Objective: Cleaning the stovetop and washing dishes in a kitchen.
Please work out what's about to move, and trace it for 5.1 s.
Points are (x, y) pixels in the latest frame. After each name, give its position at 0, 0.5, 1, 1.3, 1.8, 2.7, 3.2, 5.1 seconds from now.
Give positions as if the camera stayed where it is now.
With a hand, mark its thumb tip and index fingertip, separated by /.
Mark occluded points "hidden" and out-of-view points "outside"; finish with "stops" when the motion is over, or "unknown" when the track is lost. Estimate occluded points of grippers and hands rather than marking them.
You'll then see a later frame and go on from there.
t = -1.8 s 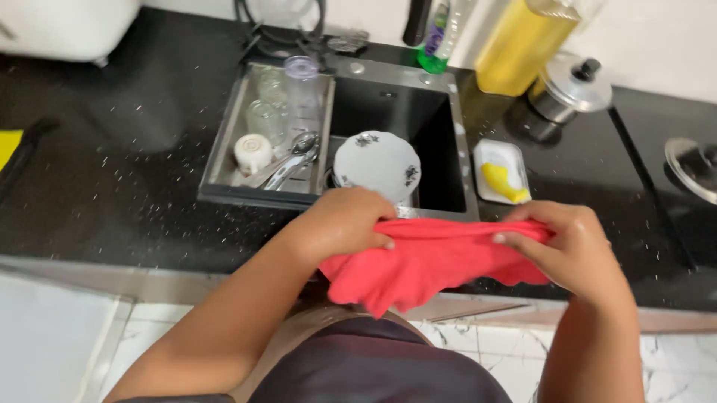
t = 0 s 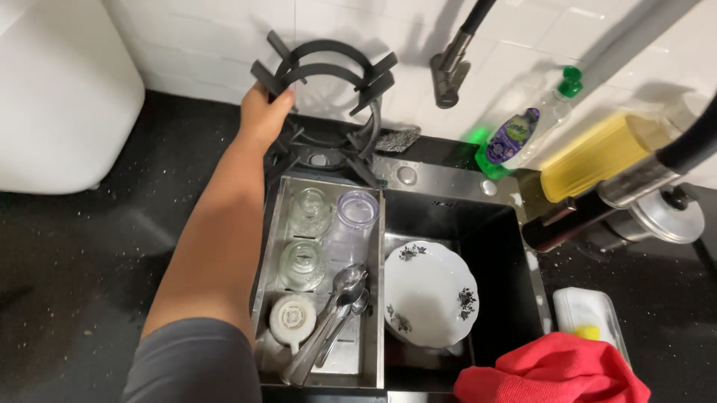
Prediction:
black round burner grate: (325, 110) (333, 107) (422, 216) outside outside outside outside outside
left hand: (291, 93)/(285, 87) (296, 100)/(287, 95) (385, 222)/(339, 200) outside outside outside outside unknown

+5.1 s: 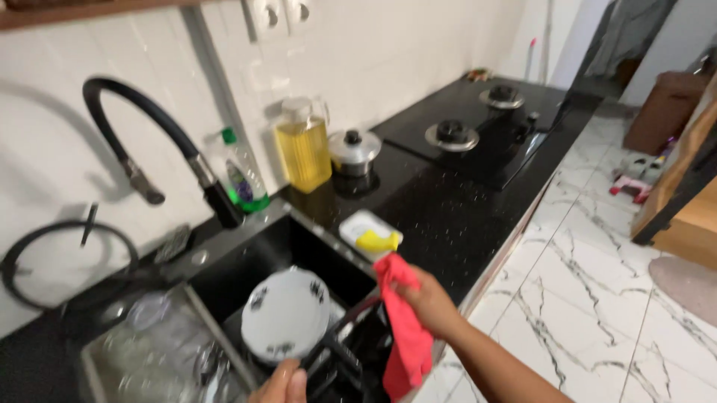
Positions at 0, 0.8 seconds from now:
red cloth: (403, 325) (429, 320)
right hand: (396, 291)/(389, 282) (428, 302)/(423, 304)

